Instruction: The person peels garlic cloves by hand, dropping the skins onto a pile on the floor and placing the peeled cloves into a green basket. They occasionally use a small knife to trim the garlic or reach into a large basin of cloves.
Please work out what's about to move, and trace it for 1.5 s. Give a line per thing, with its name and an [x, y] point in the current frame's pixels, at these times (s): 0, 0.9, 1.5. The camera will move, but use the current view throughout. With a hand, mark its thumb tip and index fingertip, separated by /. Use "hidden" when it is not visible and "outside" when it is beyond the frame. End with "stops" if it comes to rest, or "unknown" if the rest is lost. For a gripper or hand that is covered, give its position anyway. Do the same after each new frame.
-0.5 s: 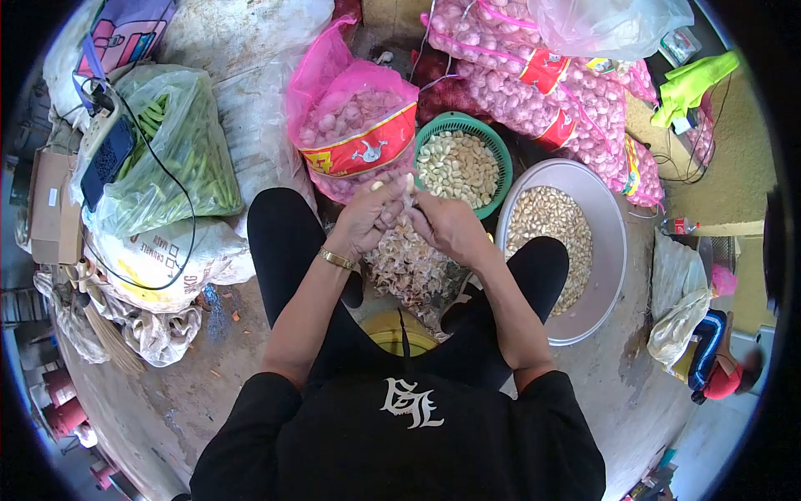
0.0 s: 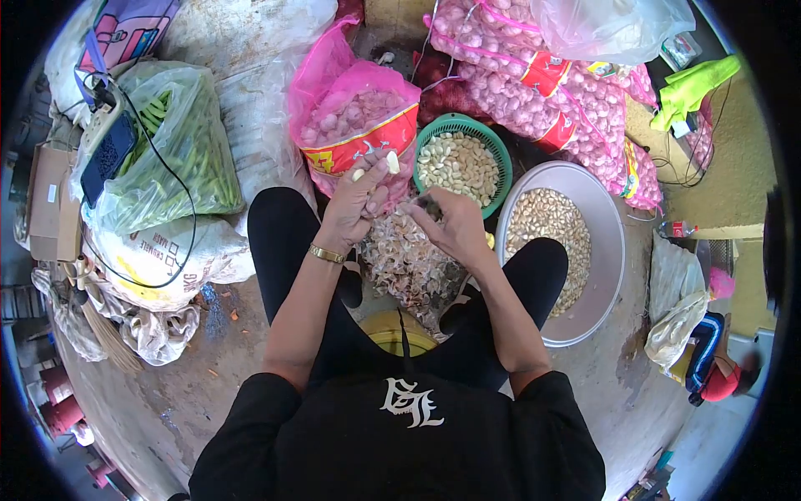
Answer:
peeled white garlic clove: [393, 163] [408, 169] [410, 172]
small pale garlic clove: [358, 174] [372, 186] [371, 181]
small knife: [432, 208] [429, 195] [441, 186]
left hand: [382, 164]/[389, 156] [403, 172]/[406, 166] [404, 171]/[406, 165]
right hand: [413, 209]/[423, 205] [418, 196]/[419, 180] [418, 184]/[421, 181]

